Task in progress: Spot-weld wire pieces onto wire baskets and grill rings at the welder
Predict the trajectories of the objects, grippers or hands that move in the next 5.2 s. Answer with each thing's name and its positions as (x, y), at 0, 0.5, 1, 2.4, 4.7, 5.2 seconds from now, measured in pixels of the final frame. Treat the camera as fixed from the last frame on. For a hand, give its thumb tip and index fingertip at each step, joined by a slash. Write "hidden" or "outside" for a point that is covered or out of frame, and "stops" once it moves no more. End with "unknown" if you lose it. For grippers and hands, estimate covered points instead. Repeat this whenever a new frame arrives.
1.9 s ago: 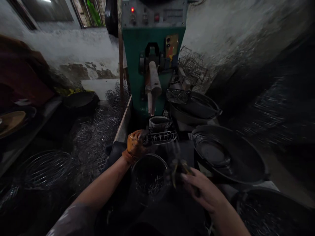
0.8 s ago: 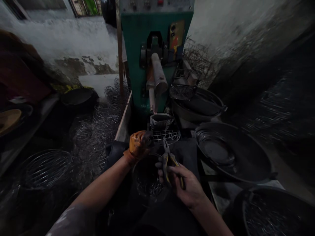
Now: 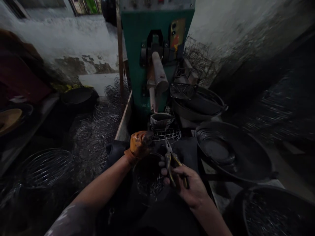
oval wire basket: (165, 135) (160, 130) (159, 127) (158, 122) (151, 121) (153, 120)
yellow-handled pliers: (172, 164) (224, 178) hidden hidden hidden hidden
left hand: (152, 144)/(151, 135) (148, 137)/(144, 127) (148, 131)/(145, 120) (148, 126)/(147, 115) (141, 127)/(138, 118) (142, 126)/(138, 116)
right hand: (173, 169)/(168, 160) (220, 180)/(215, 177) (227, 164)/(225, 166) (164, 121)/(164, 123) (163, 117)/(163, 120) (167, 117)/(165, 120)

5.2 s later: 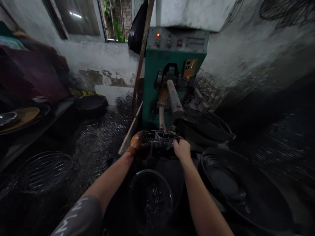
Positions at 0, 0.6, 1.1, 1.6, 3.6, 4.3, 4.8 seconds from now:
oval wire basket: (161, 138) (161, 139) (167, 140) (167, 140) stops
left hand: (149, 143)/(146, 132) (148, 142)/(147, 131) (158, 141)/(155, 128) (157, 141)/(156, 129) (159, 142)/(156, 130) (151, 146)/(147, 131) (156, 145)/(154, 130)
right hand: (175, 139)/(173, 140) (176, 140)/(173, 141) (180, 140)/(181, 146) (181, 142)/(180, 146) (174, 139)/(173, 141) (166, 141)/(166, 141) (172, 140)/(172, 141)

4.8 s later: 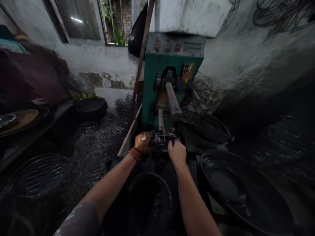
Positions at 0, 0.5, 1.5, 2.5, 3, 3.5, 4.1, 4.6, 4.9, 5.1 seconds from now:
right hand: (172, 142)/(172, 143) (174, 141)/(173, 142) (169, 142)/(169, 143) (179, 141)/(177, 143) (166, 140)/(166, 140) (174, 139)/(173, 140) (177, 139)/(177, 140) (177, 140)/(177, 141) (160, 142)/(160, 142) (168, 140)/(168, 141)

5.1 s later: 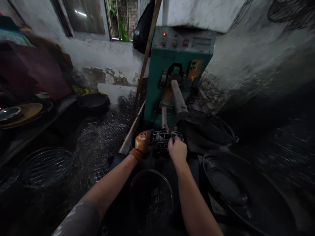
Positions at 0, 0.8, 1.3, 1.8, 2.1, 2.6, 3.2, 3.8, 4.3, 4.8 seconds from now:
oval wire basket: (166, 139) (169, 139) (164, 139) (165, 140) (166, 139) (167, 143) (142, 142) (136, 143) (157, 146) (166, 152)
right hand: (171, 139)/(171, 140) (179, 140)/(178, 141) (177, 140)/(177, 141) (171, 139)/(171, 140) (175, 139)/(175, 141) (182, 143)/(180, 146) (184, 156)/(184, 158) (183, 156)/(183, 158) (163, 147)/(162, 149) (183, 151)/(183, 156)

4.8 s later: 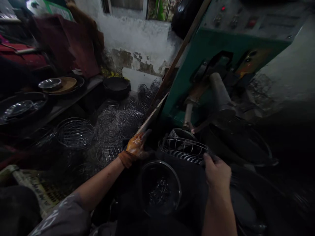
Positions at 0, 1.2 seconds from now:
oval wire basket: (185, 150) (182, 140)
left hand: (152, 151)/(151, 133) (173, 141)/(174, 128)
right hand: (205, 154)/(204, 159) (199, 142)/(195, 145)

